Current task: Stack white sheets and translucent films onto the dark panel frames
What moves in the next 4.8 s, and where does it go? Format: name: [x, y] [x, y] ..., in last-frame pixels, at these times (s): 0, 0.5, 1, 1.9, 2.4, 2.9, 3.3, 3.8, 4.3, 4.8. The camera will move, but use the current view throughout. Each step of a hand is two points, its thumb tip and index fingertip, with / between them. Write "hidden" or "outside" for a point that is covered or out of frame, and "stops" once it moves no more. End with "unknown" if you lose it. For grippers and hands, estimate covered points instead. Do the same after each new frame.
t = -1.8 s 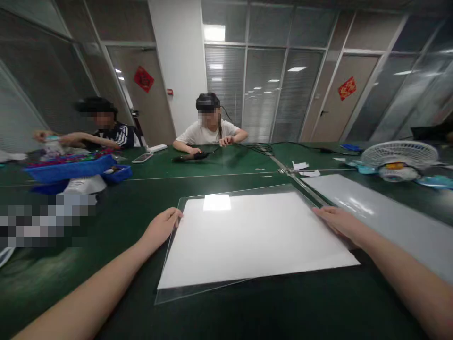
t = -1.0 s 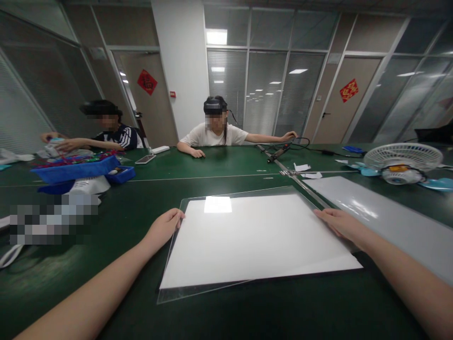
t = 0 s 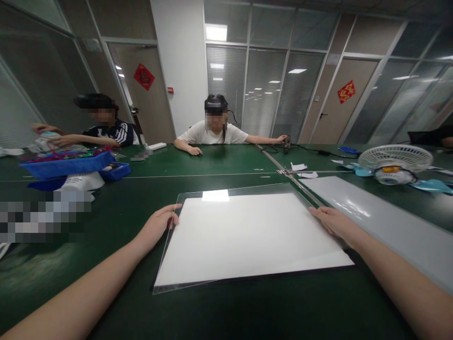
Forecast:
left hand: [174, 214]/[182, 206] [180, 212]/[182, 204] [183, 216]/[183, 209] [182, 218]/[184, 216] stops

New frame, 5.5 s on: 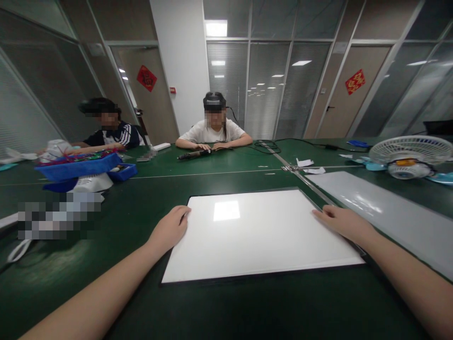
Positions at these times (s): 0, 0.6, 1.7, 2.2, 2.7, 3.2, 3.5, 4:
translucent frosted film: [393, 212] [393, 212] [393, 212] [400, 218] [403, 222] [413, 226] [418, 226] [273, 222]
left hand: [185, 216]/[191, 212] [187, 216]/[190, 210] [210, 239]/[216, 221] [212, 239]/[217, 221] [212, 239]/[218, 221] [211, 240]/[217, 220] [211, 239]/[217, 221] [210, 241]/[215, 224]
right hand: [313, 211]/[328, 223] [316, 209]/[324, 219] [319, 211]/[317, 208] [340, 195]/[348, 195] [340, 197]/[357, 202] [343, 197]/[357, 201] [348, 193]/[359, 196] [269, 220]/[271, 210]

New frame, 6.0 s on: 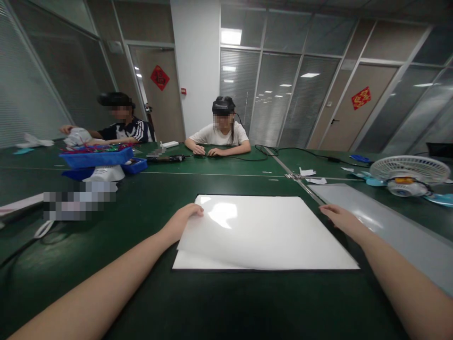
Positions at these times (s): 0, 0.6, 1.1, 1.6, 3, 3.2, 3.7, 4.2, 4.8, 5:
translucent frosted film: [255, 230] [250, 228] [243, 217] [247, 224] [256, 186] [245, 177] [238, 204] [242, 214] stops
left hand: [197, 224]/[202, 219] [200, 218]/[201, 214] [197, 201]/[201, 200] [192, 208]/[197, 202] [199, 200]/[189, 214] [197, 196]/[193, 206] [196, 195]/[194, 199] [197, 201]/[194, 184] [195, 200]/[194, 198] [197, 202]/[196, 201]
right hand: [320, 210]/[318, 210] [322, 205]/[316, 204] [302, 197]/[302, 199] [303, 196]/[301, 198] unknown

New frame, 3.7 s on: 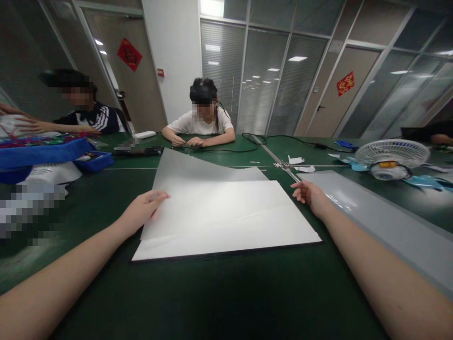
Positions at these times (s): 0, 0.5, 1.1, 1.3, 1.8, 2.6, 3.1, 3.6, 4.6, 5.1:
translucent frosted film: [221, 201] [226, 212] [232, 211] [230, 211] [230, 219] [228, 222] stops
left hand: [168, 195]/[168, 199] [171, 202]/[167, 182] [167, 202]/[169, 198] [169, 204]/[171, 202] [165, 210]/[167, 209] [166, 213]/[166, 203] stops
right hand: [301, 182]/[293, 188] [285, 194]/[283, 195] [286, 193]/[283, 190] [287, 193]/[284, 192] [287, 194]/[289, 198] [288, 195]/[285, 191] stops

